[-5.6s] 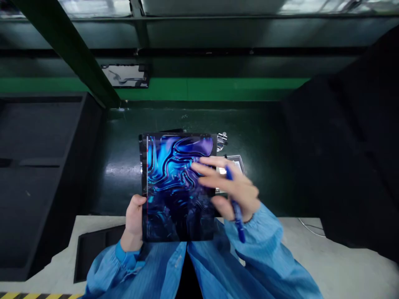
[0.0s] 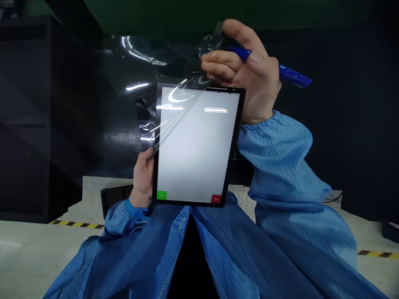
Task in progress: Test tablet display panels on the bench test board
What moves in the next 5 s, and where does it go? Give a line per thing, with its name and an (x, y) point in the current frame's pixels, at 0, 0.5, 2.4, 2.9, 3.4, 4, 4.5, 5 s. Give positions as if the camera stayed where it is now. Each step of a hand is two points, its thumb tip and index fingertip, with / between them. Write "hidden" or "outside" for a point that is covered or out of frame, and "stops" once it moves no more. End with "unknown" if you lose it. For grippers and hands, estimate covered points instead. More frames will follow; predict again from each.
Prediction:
tablet display panel with clear film: (195, 145) (196, 145) (196, 156) (191, 153) (180, 139) (168, 138) (166, 137) hidden
blue marker pen: (270, 66) (269, 67) hidden hidden (197, 154) (284, 142) (267, 137) (261, 155)
left hand: (152, 148)/(157, 151) (151, 145)/(163, 142) (156, 167)/(166, 156) (149, 165)/(148, 167) (145, 156)/(150, 150) (136, 152)/(142, 151) (134, 151)/(137, 154) unknown
right hand: (247, 51)/(229, 25) (242, 58)/(230, 25) unknown

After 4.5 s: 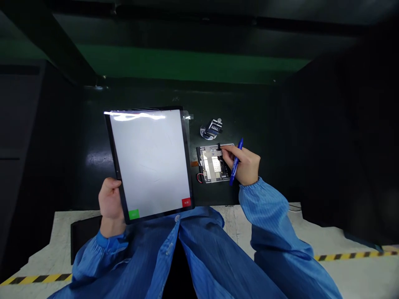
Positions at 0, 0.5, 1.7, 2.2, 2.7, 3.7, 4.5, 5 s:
tablet display panel with clear film: (152, 163) hidden (152, 164) (151, 165) (151, 165) (147, 47) outside outside
tablet display panel with clear film: (134, 161) (134, 161) (134, 161) (134, 161) (134, 161) (134, 161) (154, 171) (97, 143)
blue marker pen: (236, 162) (231, 180) (221, 151) (193, 167) (218, 143) (235, 125) (203, 163) (239, 138)
orange flex cable: (194, 164) hidden (195, 153) (175, 163) (189, 163) (189, 163) (190, 157) (200, 158)
right hand: (223, 150)/(220, 148) (210, 161)/(206, 157) (192, 147)/(206, 143) (173, 163)/(186, 161) (201, 133)/(204, 129) (219, 116)/(220, 112) (188, 162)/(186, 156) (216, 128)/(222, 118)

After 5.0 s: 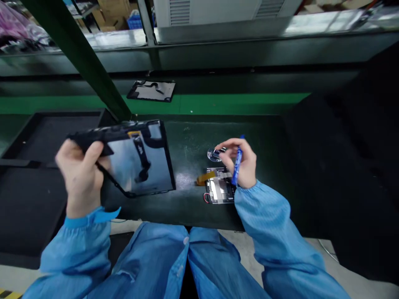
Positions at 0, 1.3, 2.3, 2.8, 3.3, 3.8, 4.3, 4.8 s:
tablet display panel with clear film: (130, 159) (148, 171) (163, 176) stops
blue marker pen: (238, 161) (221, 182) (203, 179) (202, 184) (202, 186) (202, 187) (202, 190) (207, 189)
orange flex cable: (205, 178) (196, 180) (180, 171) (181, 176) (181, 179) (180, 181) (181, 184) (173, 179)
left hand: (97, 144)/(92, 140) (164, 153)/(182, 151) (164, 179)/(167, 170) (173, 174)/(175, 183) (173, 179)/(177, 186) (175, 183)/(177, 192) (177, 185)/(178, 195) (138, 181)/(140, 168)
right hand: (217, 152)/(222, 145) (201, 187)/(194, 176) (181, 172)/(182, 172) (180, 175)/(182, 180) (180, 179)/(183, 184) (180, 181)/(183, 186) (179, 185)/(182, 189) (199, 175)/(192, 165)

